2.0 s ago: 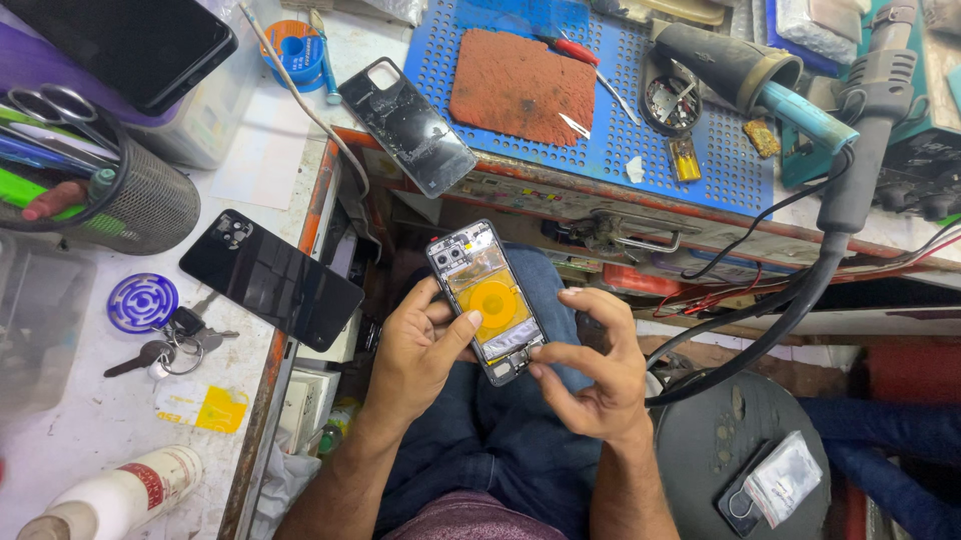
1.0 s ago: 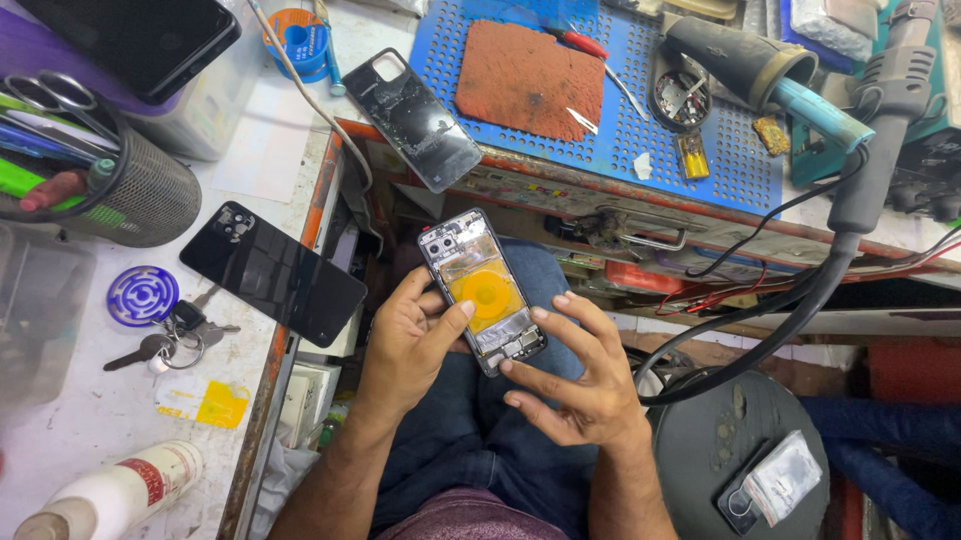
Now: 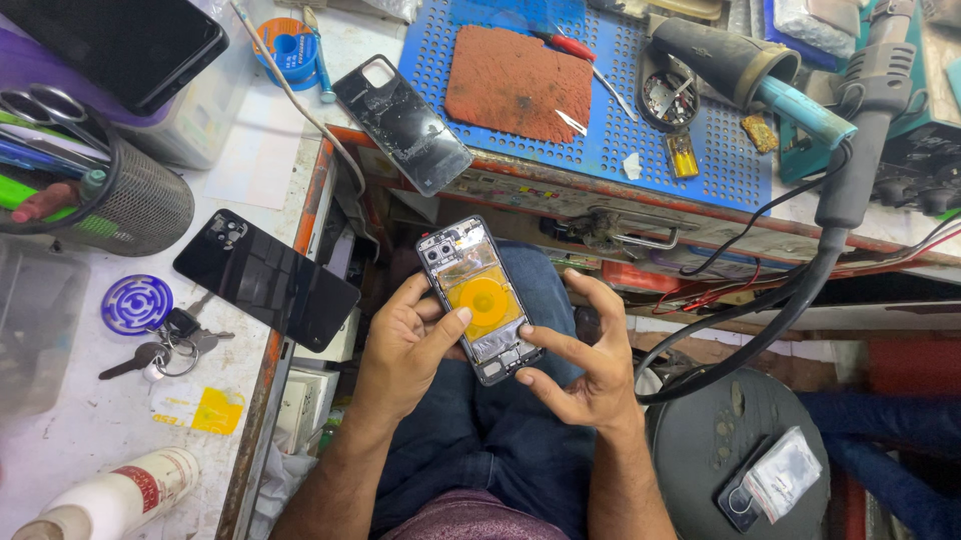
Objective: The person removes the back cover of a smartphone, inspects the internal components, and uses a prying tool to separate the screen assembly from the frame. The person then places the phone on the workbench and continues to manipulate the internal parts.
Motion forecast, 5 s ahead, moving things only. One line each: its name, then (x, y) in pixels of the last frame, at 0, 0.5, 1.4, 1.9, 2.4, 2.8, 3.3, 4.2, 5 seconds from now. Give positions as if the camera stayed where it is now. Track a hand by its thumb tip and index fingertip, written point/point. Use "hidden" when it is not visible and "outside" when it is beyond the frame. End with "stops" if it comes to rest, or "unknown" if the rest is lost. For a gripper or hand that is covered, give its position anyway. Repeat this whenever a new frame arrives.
right hand: (520, 374)/(529, 331) (534, 387)/(543, 346) (512, 386)/(525, 346) (518, 383)/(526, 345) (538, 374)/(544, 340) (532, 356)/(539, 321) (528, 352)/(529, 329) (529, 342)/(531, 329) (537, 339)/(555, 334)

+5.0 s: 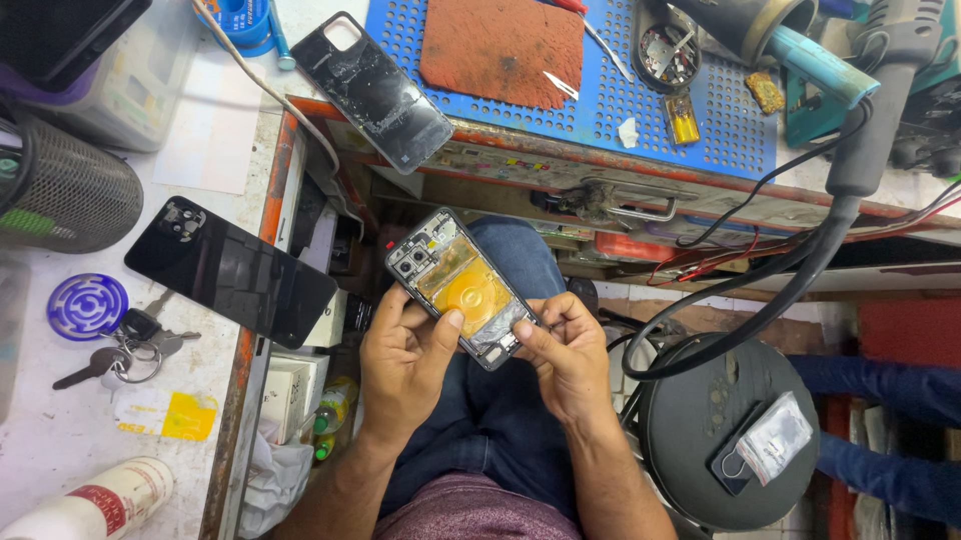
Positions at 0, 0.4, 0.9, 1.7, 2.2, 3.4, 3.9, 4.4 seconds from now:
opened smartphone with yellow coil: (464, 289) (463, 291) (465, 293) (467, 294) (470, 302) (484, 331) (488, 336) (487, 338)
left hand: (456, 317)/(443, 270) (456, 317)/(444, 273) (461, 319)/(450, 273) (461, 317)/(452, 274) (454, 325)/(454, 283) (466, 352)/(470, 308) stops
right hand: (527, 325)/(546, 319) (550, 316)/(546, 295) (534, 315)/(539, 301) (529, 324)/(538, 306) (530, 337)/(541, 312) (526, 321)/(524, 298) (530, 325)/(530, 303) (535, 329)/(531, 308)

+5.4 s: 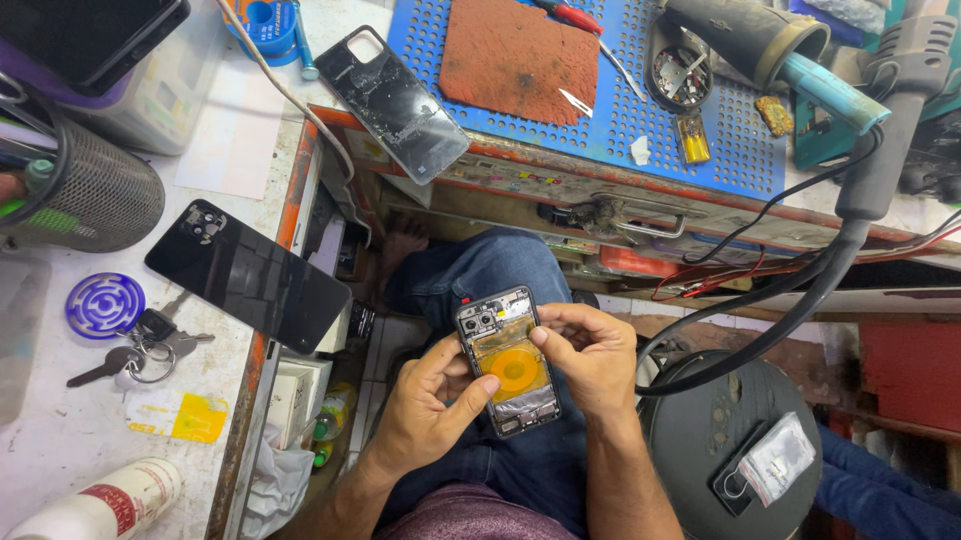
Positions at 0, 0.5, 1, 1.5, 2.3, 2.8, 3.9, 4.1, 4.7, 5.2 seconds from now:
right hand: (538, 333)/(543, 309) (544, 336)/(547, 314) (546, 341)/(547, 318) (536, 359)/(540, 320) (528, 352)/(538, 317) (517, 356)/(532, 320) (528, 351)/(582, 312) (529, 350)/(583, 308) (530, 351)/(582, 306) (531, 358)/(540, 351)

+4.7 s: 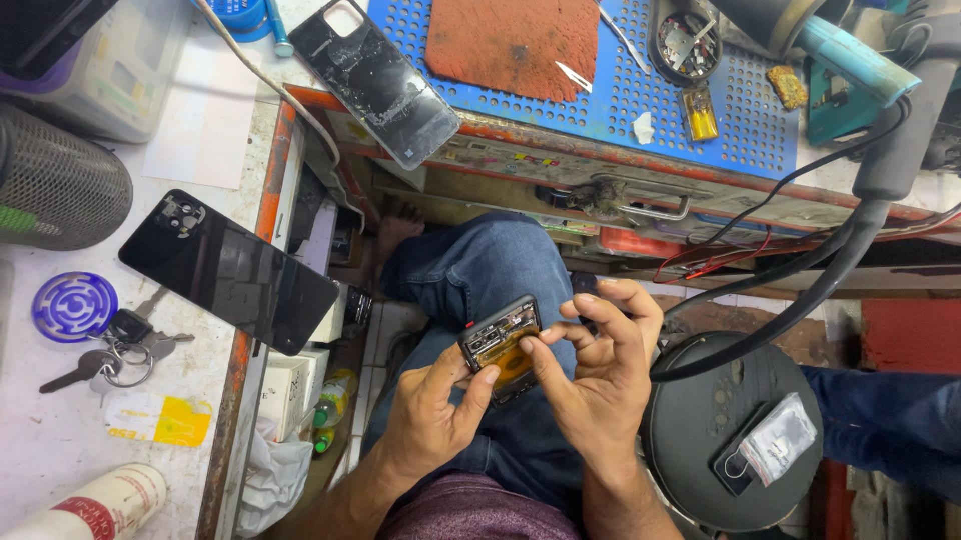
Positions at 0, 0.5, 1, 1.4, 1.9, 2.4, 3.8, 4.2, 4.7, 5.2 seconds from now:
left hand: (492, 374)/(489, 332) (492, 376)/(490, 339) (488, 377)/(489, 343) (487, 376)/(489, 336) (483, 370)/(490, 338) (484, 371)/(493, 340) (469, 351)/(479, 331) (465, 350)/(474, 327) stops
right hand: (527, 343)/(581, 296) (528, 349)/(538, 342) (523, 351)/(545, 316) (527, 351)/(535, 330) (557, 323)/(551, 296) (532, 324)/(536, 296) (546, 343)/(538, 299) (535, 388)/(540, 331) (542, 381)/(540, 341) (543, 380)/(542, 340)

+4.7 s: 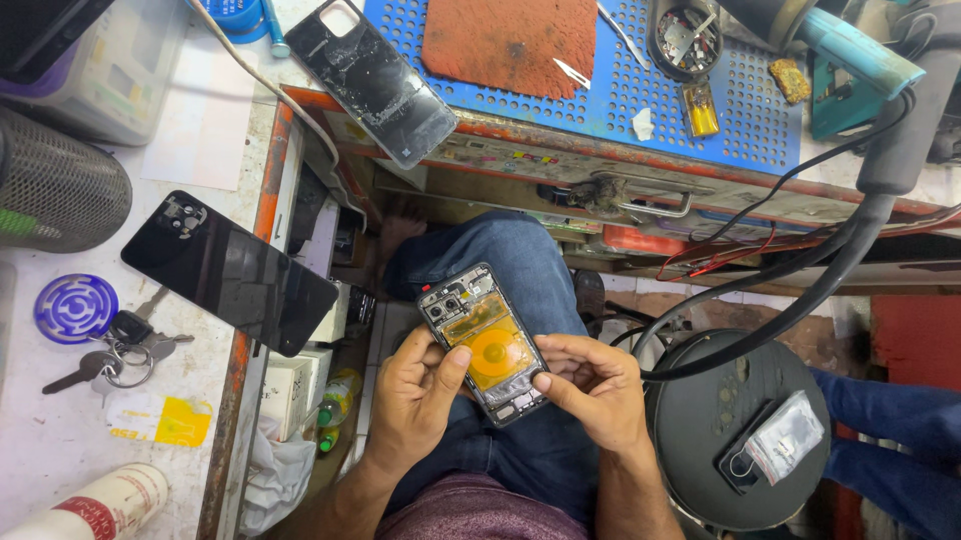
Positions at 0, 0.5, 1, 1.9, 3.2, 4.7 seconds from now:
left hand: (464, 353)/(472, 325) (463, 354)/(472, 322) (456, 346)/(471, 324) (457, 343)/(473, 320) (418, 329)/(419, 271) (435, 320)/(427, 277)
right hand: (542, 381)/(541, 341) (544, 380)/(542, 340) (571, 366)/(557, 334) (547, 361)/(552, 342) (550, 362)/(551, 341) (557, 372)/(551, 347)

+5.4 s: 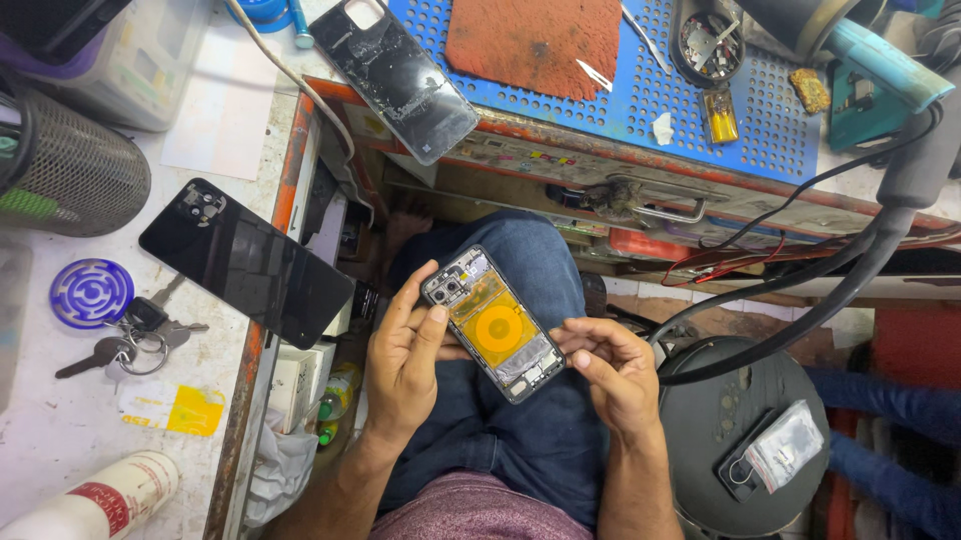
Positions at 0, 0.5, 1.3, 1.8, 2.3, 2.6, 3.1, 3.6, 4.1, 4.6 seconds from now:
opened smartphone with yellow coil: (493, 324) (490, 311) (513, 293) (479, 293) (493, 294) (489, 294) (488, 291) (493, 292) stops
glossy black back cover with camera lenses: (248, 264) (248, 264) (242, 255) (499, 256) (635, 286) (558, 299) (468, 331) (468, 336) (461, 337) (459, 338)
left hand: (436, 311)/(435, 264) (433, 306)/(431, 258) (448, 302)/(453, 273) (430, 285)/(438, 245) (449, 282)/(446, 235) (451, 295)/(422, 227) (447, 356)/(464, 271) (446, 348)/(467, 276) (443, 350)/(471, 278) (437, 342)/(469, 280)
right hand: (580, 357)/(573, 324) (585, 344)/(580, 318) (273, 282)/(293, 252) (551, 306)/(524, 244) (670, 306)/(682, 287) (579, 339)/(616, 279) (500, 381)/(500, 334) (474, 400)/(505, 352) (460, 400)/(490, 354) (466, 408)/(507, 352)

